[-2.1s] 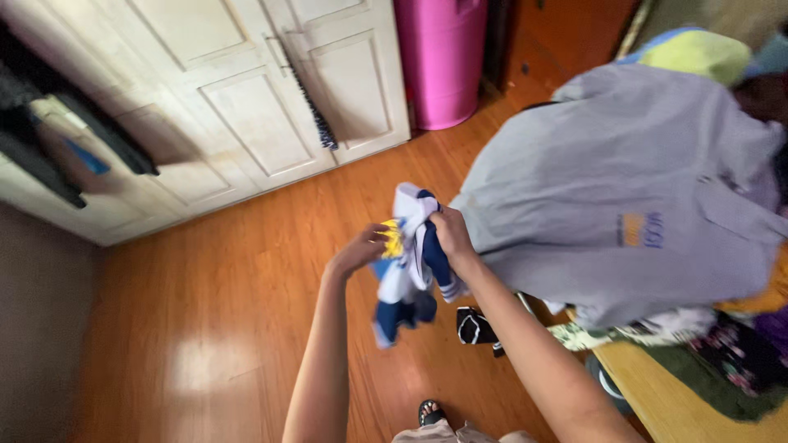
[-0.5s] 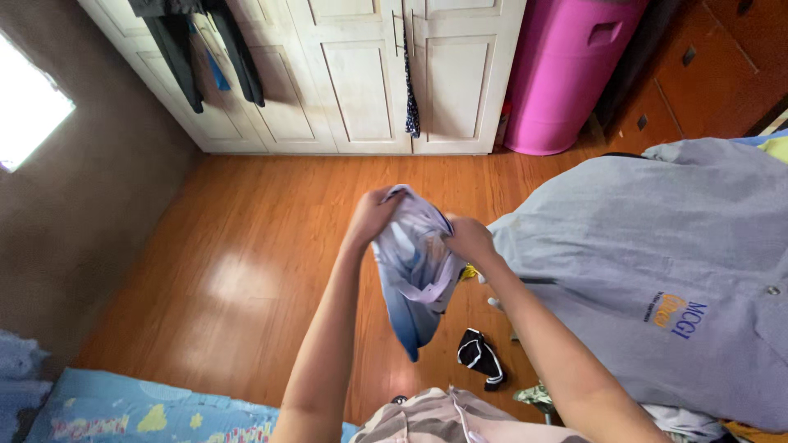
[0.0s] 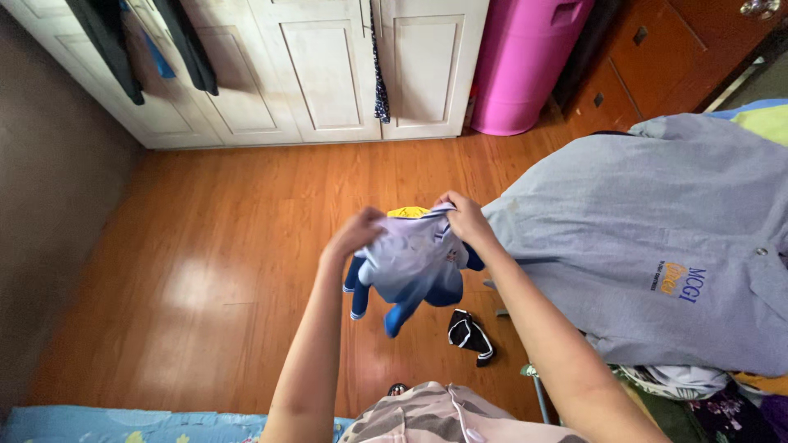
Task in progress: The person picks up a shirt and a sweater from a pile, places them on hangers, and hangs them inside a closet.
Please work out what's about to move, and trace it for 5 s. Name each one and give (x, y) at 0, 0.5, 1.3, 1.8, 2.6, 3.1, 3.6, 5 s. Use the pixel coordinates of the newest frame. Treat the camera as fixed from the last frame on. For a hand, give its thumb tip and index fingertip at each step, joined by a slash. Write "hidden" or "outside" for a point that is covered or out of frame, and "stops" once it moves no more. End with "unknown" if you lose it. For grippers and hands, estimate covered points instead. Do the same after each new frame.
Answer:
white and blue polo shirt: (412, 261) (436, 260) (437, 259) (462, 258) (440, 255) (446, 266) (454, 253) (445, 288)
left hand: (387, 221)/(382, 213) (405, 215)/(414, 213) (477, 248)/(485, 241) (433, 235)/(432, 225) (406, 224)/(412, 222) (436, 225)/(445, 225) (407, 203)/(414, 208) (410, 221)/(419, 224)
right hand: (447, 208)/(441, 205) (468, 204)/(466, 198) (441, 234)/(436, 232) (440, 237)/(434, 236) (427, 230)/(417, 214) (425, 240)/(428, 214) (438, 239)/(439, 210) (463, 269)/(468, 249)

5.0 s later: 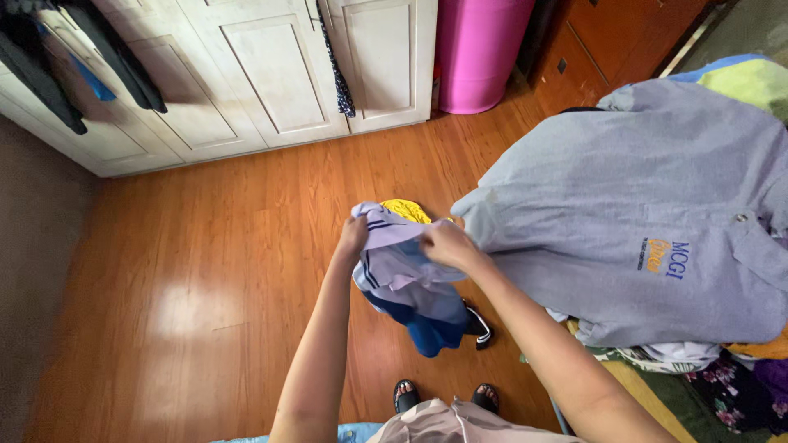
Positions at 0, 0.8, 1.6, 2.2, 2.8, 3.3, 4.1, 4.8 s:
white and blue polo shirt: (409, 277) (415, 263) (392, 258) (413, 250) (460, 242) (566, 242) (628, 246) (652, 235)
left hand: (366, 215)/(376, 217) (388, 225)/(390, 213) (388, 253)/(392, 227) (408, 214)/(411, 186) (456, 190)/(460, 170) (543, 221)/(567, 193) (666, 184)/(693, 164) (686, 176)/(715, 177)
right hand: (421, 256)/(424, 235) (403, 246)/(399, 236) (408, 209)/(398, 200) (422, 229)/(415, 203) (478, 214)/(469, 186) (631, 220)/(641, 196) (711, 232)/(708, 212) (741, 276)/(761, 263)

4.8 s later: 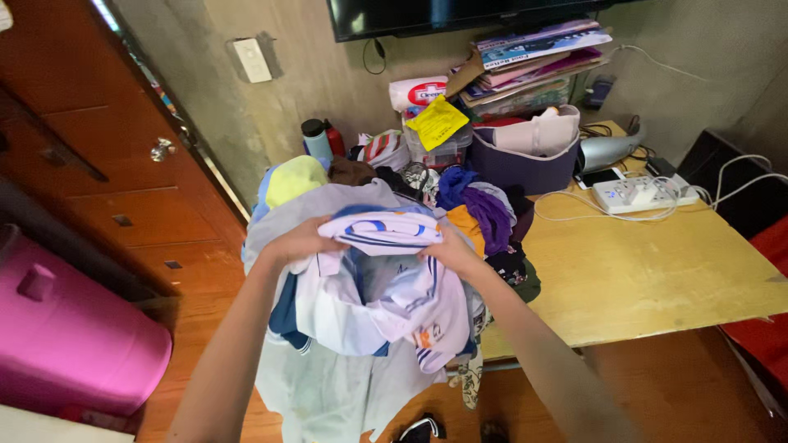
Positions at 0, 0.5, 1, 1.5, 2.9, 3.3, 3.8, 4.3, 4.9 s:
white and blue polo shirt: (379, 285) (402, 255) (415, 253) (414, 259) (332, 263) (262, 303) (254, 369) (280, 393) outside
gray polo shirt: (351, 363) (351, 363) (351, 363) (351, 363) (335, 362) (333, 377) (336, 394) (358, 394) (343, 433)
black hanger: hidden hidden hidden (404, 215) (305, 216) (230, 261) (217, 323) (252, 343) outside
left hand: (344, 254)/(350, 237) (374, 183)/(366, 172) (405, 168)/(381, 159) (400, 189)/(375, 188) (302, 227)/(295, 222) (224, 276)/(216, 269) (133, 399)/(124, 406) outside outside
right hand: (419, 250)/(413, 238) (435, 209)/(430, 204) (445, 191)/(443, 185) (432, 212)/(429, 219) (375, 219)/(373, 192) (232, 280)/(239, 275) (215, 339)/(232, 342) (251, 354)/(264, 355) outside

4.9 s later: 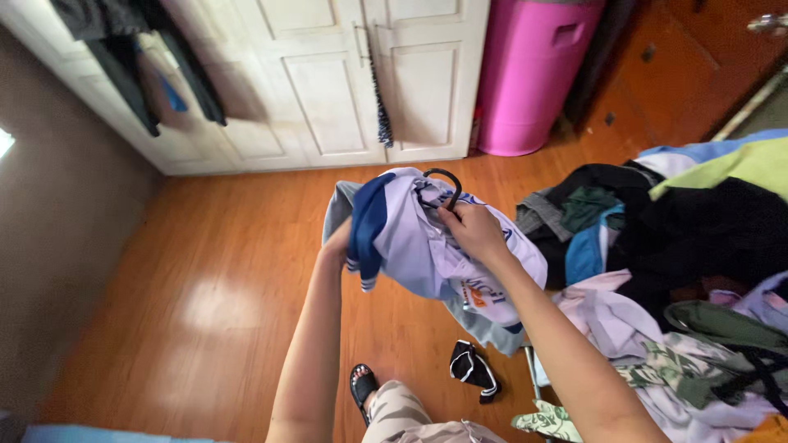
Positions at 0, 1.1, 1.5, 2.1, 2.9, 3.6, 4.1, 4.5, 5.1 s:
white and blue polo shirt: (431, 249) (277, 216) (284, 218) (280, 221) (286, 235) (281, 253) (265, 252) (247, 239) (213, 273)
gray polo shirt: (474, 314) (319, 276) (316, 270) (342, 254) (338, 255) (349, 286) (335, 287) (312, 279) (234, 246)
black hanger: (449, 207) (337, 181) (324, 163) (268, 178) (260, 181) (255, 204) (229, 216) (167, 213) (189, 220)
left hand: (374, 210)/(383, 208) (211, 212)/(220, 207) (227, 260)/(222, 261) (269, 194)/(262, 189) (267, 186)/(260, 190) (259, 207)/(252, 213) (227, 224)/(223, 222) (164, 224)/(158, 215) (185, 224)/(179, 222)
right hand: (440, 210)/(446, 218) (328, 185)/(335, 194) (315, 165)/(322, 180) (264, 182)/(269, 181) (344, 166)/(335, 166) (330, 185)/(316, 186) (308, 176)/(299, 186) (322, 192)/(324, 197) (247, 210)/(249, 195)

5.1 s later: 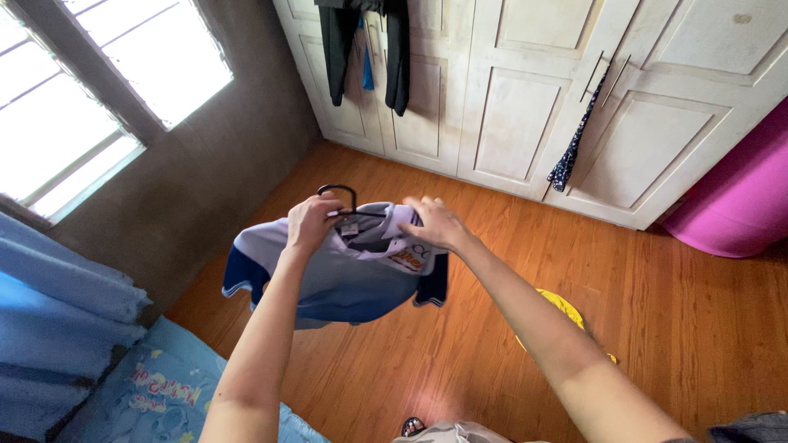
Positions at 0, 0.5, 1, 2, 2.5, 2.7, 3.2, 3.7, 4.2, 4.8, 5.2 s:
white and blue polo shirt: (348, 268) (373, 280) (377, 268) (420, 265) (423, 225) (431, 210) (428, 171) (418, 147) (389, 134) (385, 130) (374, 127)
gray polo shirt: (367, 234) (371, 238) (414, 323) (424, 328) (437, 197) (436, 184) (446, 154) (423, 120) (411, 120) (406, 113) (389, 114)
black hanger: (351, 212) (360, 213) (383, 213) (428, 193) (430, 172) (429, 160) (432, 130) (412, 98) (409, 93) (395, 87) (388, 81)
left hand: (346, 215)/(342, 211) (352, 219)/(350, 212) (377, 217)/(372, 208) (407, 203)/(405, 183) (426, 175)/(427, 169) (428, 166)/(428, 162) (431, 131)/(427, 130) (411, 103)/(410, 100) (406, 96)/(407, 93) (392, 91)/(394, 87) (386, 86)/(388, 81)
right hand: (402, 220)/(408, 203) (416, 204)/(432, 208) (420, 231)/(428, 216) (435, 203)/(438, 196) (460, 174)/(458, 175) (480, 118)/(475, 134) (464, 145)/(468, 139) (440, 108)/(445, 105) (435, 118)/(431, 121) (426, 115)/(434, 123) (404, 115)/(410, 122)

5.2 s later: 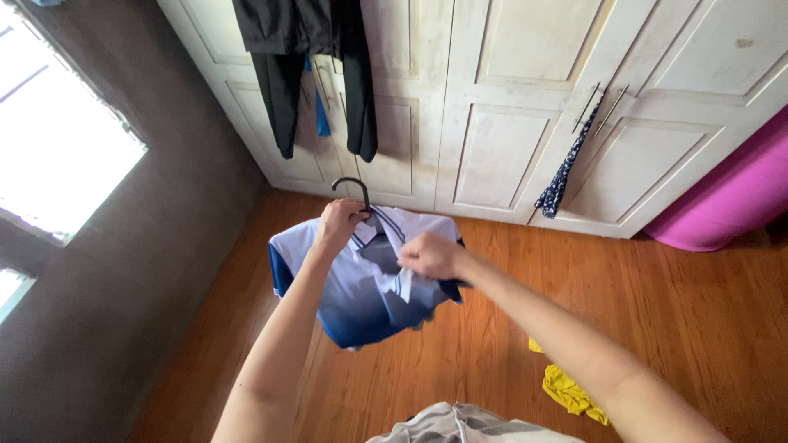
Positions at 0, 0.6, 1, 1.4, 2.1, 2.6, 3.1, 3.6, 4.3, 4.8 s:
white and blue polo shirt: (366, 277) (395, 263) (419, 263) (406, 256) (441, 233) (472, 224) (497, 182) (477, 127) (432, 62) outside
gray polo shirt: (379, 250) (395, 241) (409, 238) (398, 221) (425, 202) (467, 179) (484, 134) (469, 78) (421, 28) outside
black hanger: (367, 208) (391, 198) (406, 195) (391, 179) (425, 166) (476, 130) (496, 95) (487, 35) outside outside
left hand: (366, 215)/(367, 207) (371, 205)/(382, 193) (379, 209)/(390, 175) (382, 186)/(388, 172) (420, 168)/(420, 168) (470, 136)/(467, 126) (421, 120)/(421, 116) (424, 79)/(423, 44) outside outside
right hand: (404, 258)/(411, 261) (397, 207)/(397, 198) (413, 202)/(418, 199) (467, 210)/(468, 193) (521, 174)/(524, 177) (489, 144)/(493, 134) (514, 101)/(511, 88) (499, 44)/(495, 35) outside outside

